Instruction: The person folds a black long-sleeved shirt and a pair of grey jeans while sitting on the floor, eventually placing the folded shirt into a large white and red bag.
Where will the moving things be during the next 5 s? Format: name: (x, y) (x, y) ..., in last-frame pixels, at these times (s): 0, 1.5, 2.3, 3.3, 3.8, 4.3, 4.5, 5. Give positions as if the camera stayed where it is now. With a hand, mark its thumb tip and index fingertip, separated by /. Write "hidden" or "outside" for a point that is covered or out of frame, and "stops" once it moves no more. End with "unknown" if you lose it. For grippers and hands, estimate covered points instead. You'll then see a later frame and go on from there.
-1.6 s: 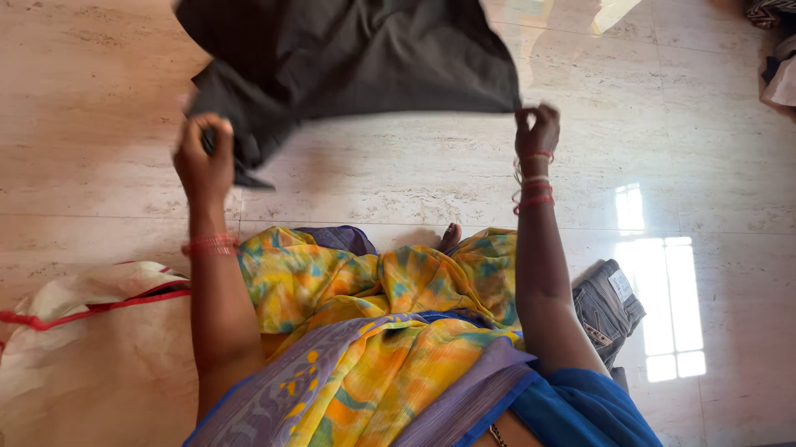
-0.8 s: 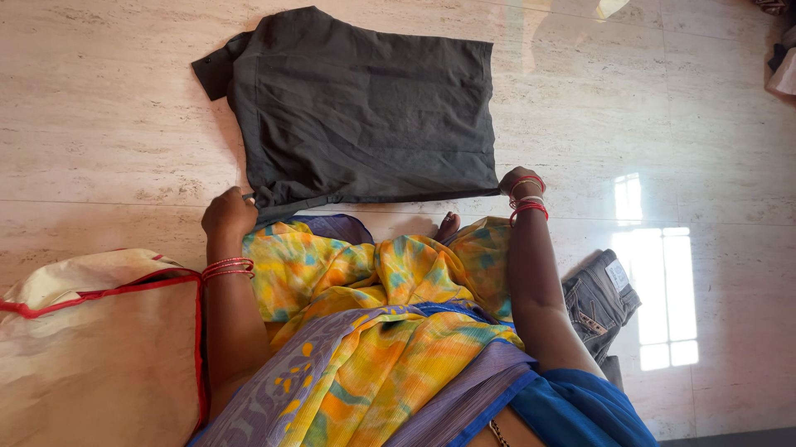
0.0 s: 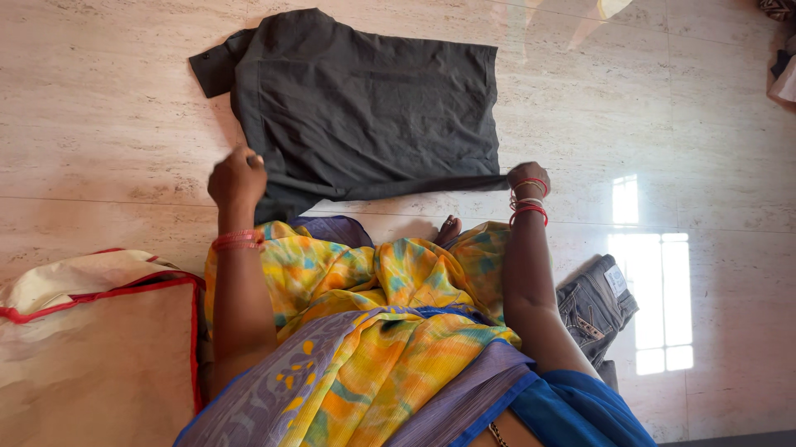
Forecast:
black long-sleeved shirt: (367, 114) (356, 114) (351, 121) (347, 120) (352, 118) (352, 125) stops
left hand: (258, 159)/(253, 159) (269, 190)/(260, 179) (246, 191)/(226, 186) (262, 161)/(253, 157) (303, 191)/(253, 161) (296, 196)/(248, 166) (318, 198)/(281, 174) (298, 193)/(253, 188)
right hand: (516, 174)/(515, 174) (404, 206)/(418, 178) (419, 188)/(424, 169) (371, 151)/(372, 138) (363, 190)/(387, 161) (401, 182)/(425, 157) (329, 212)/(343, 179) (427, 172)/(468, 160)

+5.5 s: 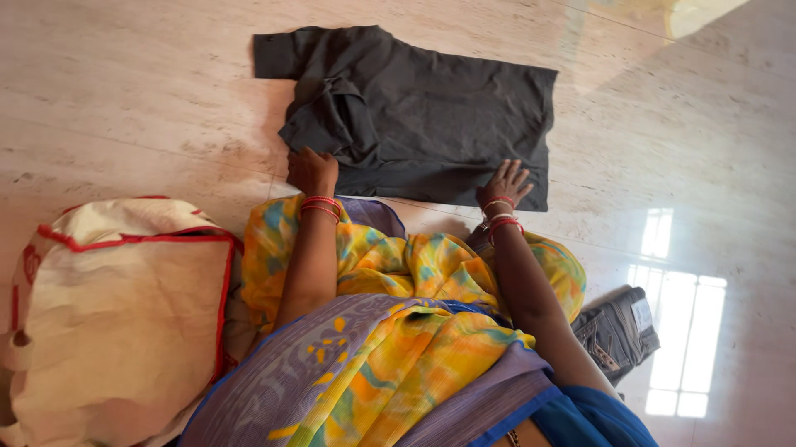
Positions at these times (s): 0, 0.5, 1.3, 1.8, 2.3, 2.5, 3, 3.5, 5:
left hand: (322, 154)/(308, 155) (310, 143)/(289, 132) (407, 189)/(407, 185) (338, 163)/(332, 127) (316, 155)/(314, 157) (308, 158)/(305, 161) (317, 185)/(302, 168) (396, 208)/(399, 175) (355, 168)/(343, 160)
right hand: (479, 190)/(509, 161) (450, 212)/(463, 184) (461, 185)/(462, 172) (540, 162)/(542, 148) (524, 161)/(530, 154) (512, 164)/(521, 152) (509, 157)/(526, 146) (409, 195)/(429, 166) (440, 209)/(482, 177)

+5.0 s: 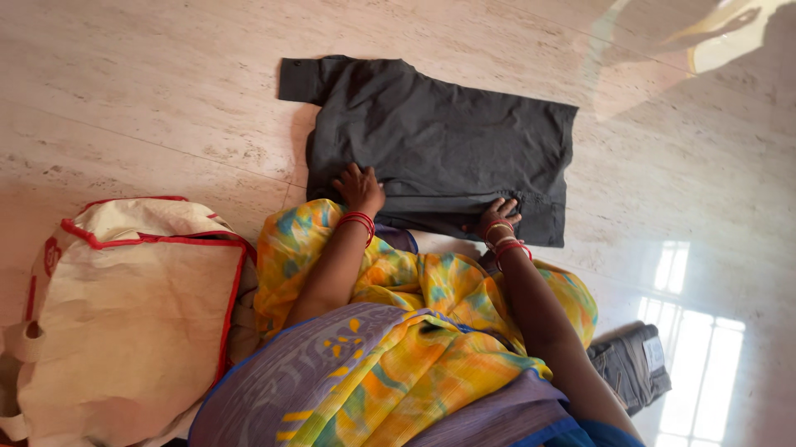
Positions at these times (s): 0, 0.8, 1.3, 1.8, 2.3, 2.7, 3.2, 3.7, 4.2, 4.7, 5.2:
black long-sleeved shirt: (438, 155) (428, 156) (435, 158) (439, 177) (417, 180) (415, 199) (409, 201) (408, 198) (411, 183) (412, 185) (416, 191)
left hand: (380, 182)/(369, 174) (308, 104)/(287, 90) outside (327, 187)/(331, 169) (383, 197)/(374, 168) (354, 190)/(338, 192) (331, 154)/(304, 156) (320, 161)/(308, 161) (313, 160)/(285, 121) (399, 197)/(380, 162) (398, 203)/(373, 157)
right hand: (460, 227)/(504, 197) (456, 235)/(499, 202) (445, 232)/(490, 200) (445, 224)/(489, 193) (444, 226)/(484, 189) (478, 196)/(479, 199) (478, 141)/(502, 125) (526, 175)/(539, 167) (520, 185)/(539, 181) (422, 182)/(439, 159) (516, 186)/(526, 157)

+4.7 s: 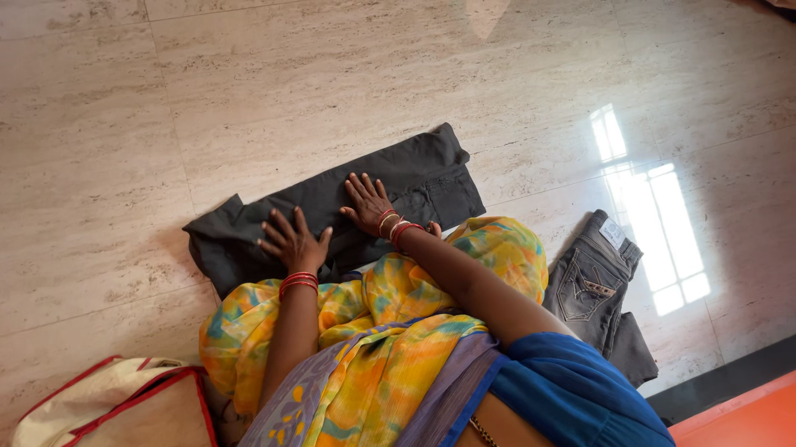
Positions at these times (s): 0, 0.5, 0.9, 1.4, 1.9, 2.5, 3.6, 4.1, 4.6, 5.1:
black long-sleeved shirt: (336, 214) (339, 219) (338, 223) (345, 212) (379, 172) (375, 167) (357, 182) (360, 175) (360, 181) (353, 177)
left hand: (329, 230)/(294, 208) (330, 236)/(287, 206) (289, 213)/(263, 203) (237, 218)/(232, 225) (273, 218)/(254, 209) (254, 192)/(247, 197) (285, 216)/(276, 185) (296, 220)/(267, 190) (264, 224)/(260, 221) (296, 214)/(292, 195)
right hand: (345, 206)/(350, 177) (433, 166)/(428, 134) (472, 134)/(483, 119) (349, 237)/(368, 202) (404, 193)/(412, 157) (389, 197)/(388, 169) (434, 119)/(436, 109) (536, 114)/(581, 89) (500, 98)/(522, 66) (379, 209)/(376, 175)

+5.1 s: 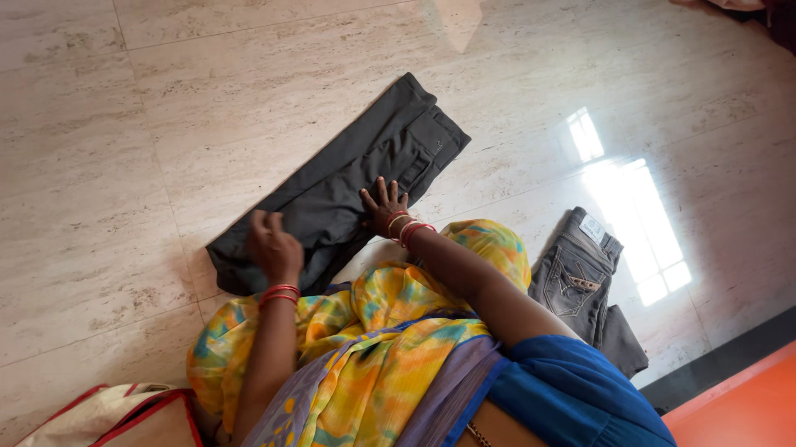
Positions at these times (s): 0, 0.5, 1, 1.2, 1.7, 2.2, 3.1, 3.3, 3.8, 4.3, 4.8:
black long-sleeved shirt: (338, 192) (330, 193) (309, 183) stops
left hand: (280, 232)/(276, 213) (298, 230)/(276, 217) (296, 233)/(279, 220) (296, 233)/(281, 224) (290, 227)/(283, 231) (306, 244)/(292, 247) (309, 247)/(295, 250) (309, 246)/(296, 247) (312, 245)/(304, 246) (309, 241)/(300, 241) (322, 249)/(286, 213)
right hand: (366, 224)/(362, 190) (364, 242)/(355, 216) (361, 229)/(347, 207) (361, 224)/(348, 204) (373, 208)/(373, 197) (375, 207)/(379, 200) (375, 212)/(384, 204) (382, 213)/(390, 209) (383, 217)/(390, 210) (379, 218)/(387, 208) (382, 172)/(389, 163)

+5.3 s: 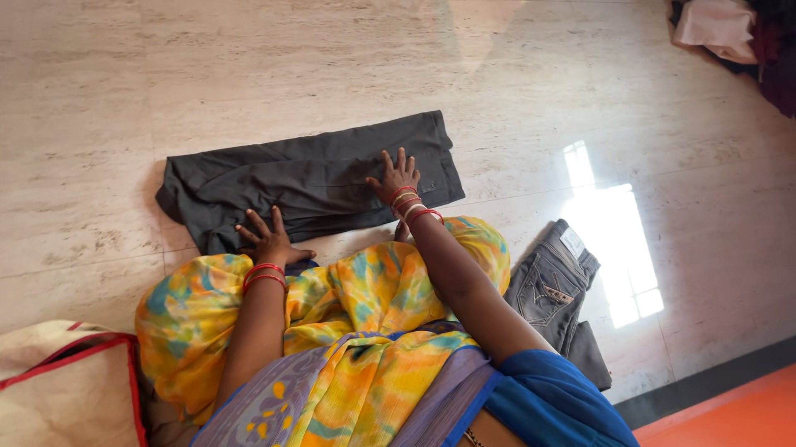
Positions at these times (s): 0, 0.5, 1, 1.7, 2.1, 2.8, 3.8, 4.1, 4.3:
black long-sleeved shirt: (311, 184) (308, 184) (345, 174) (312, 190) (315, 182) (333, 167) (325, 177) stops
left hand: (314, 256)/(273, 205) (313, 259)/(272, 204) (319, 232)/(309, 207) (254, 215)/(252, 211) (300, 223)/(294, 207) (299, 211)/(300, 197) (294, 225)/(303, 205) (299, 227)/(305, 201) (300, 227)/(306, 200)
right hand: (367, 181)/(385, 149) (406, 174)/(449, 153) (457, 147)/(471, 140) (312, 215)/(305, 189) (353, 228)/(350, 206) (348, 215)/(351, 193) (364, 230)/(351, 200) (369, 217)/(354, 190) (368, 216)/(357, 187)

